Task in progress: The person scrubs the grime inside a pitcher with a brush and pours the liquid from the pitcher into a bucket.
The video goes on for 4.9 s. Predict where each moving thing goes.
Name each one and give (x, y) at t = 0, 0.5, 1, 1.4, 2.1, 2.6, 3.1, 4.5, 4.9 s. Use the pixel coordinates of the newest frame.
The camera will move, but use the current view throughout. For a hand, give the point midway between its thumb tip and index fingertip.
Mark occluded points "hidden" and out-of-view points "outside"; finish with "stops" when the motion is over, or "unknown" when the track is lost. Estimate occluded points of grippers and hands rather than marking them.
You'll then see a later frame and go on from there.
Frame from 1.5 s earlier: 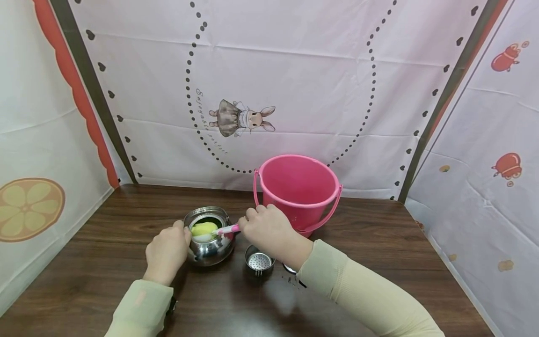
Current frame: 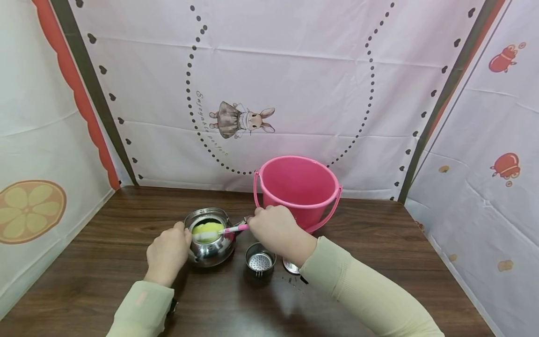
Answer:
right hand: (247, 225) (248, 222) (246, 221) (244, 222) (239, 227) (243, 225) (245, 224) (236, 219) (235, 222)

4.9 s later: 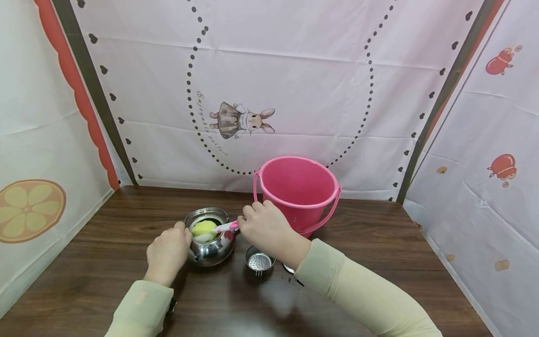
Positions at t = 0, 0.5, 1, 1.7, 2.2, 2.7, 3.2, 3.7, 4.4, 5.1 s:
yellow sponge brush with pink handle: (216, 229) (219, 231) (221, 230) (223, 227) (222, 226) (219, 226) (220, 225) (222, 224) (223, 223) (228, 222)
right hand: (235, 221) (238, 223) (242, 223) (244, 221) (243, 221) (240, 222) (241, 219) (243, 218) (244, 216) (250, 214)

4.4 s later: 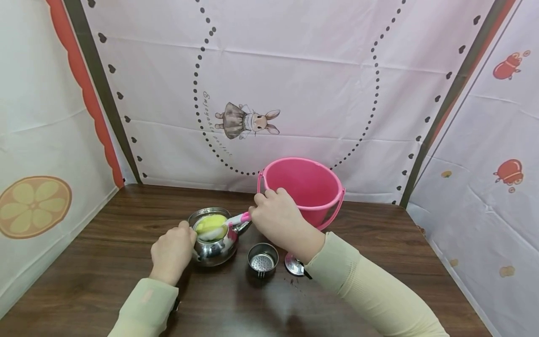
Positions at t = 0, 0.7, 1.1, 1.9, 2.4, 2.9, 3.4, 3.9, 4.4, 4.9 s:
yellow sponge brush with pink handle: (227, 223) (232, 222) (236, 223) (241, 225) (243, 228) (245, 232) (245, 235) (244, 236) (244, 242) (247, 238)
right hand: (249, 216) (254, 214) (260, 219) (265, 226) (270, 234) (273, 244) (274, 251) (273, 258) (271, 272) (272, 271)

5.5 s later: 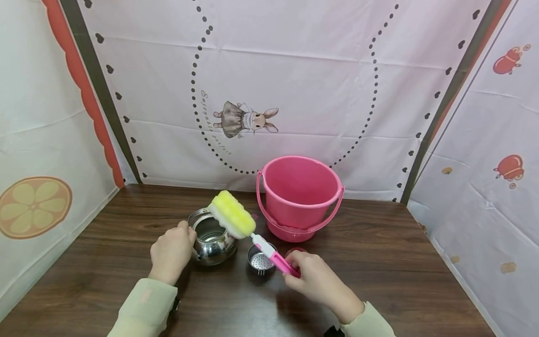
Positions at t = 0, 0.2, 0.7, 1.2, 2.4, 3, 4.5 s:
yellow sponge brush with pink handle: (252, 235) (256, 233) (269, 227) (281, 222) (327, 219) (338, 217) (358, 229)
right hand: (276, 270) (279, 270) (285, 268) (292, 264) (314, 260) (321, 258) (338, 268)

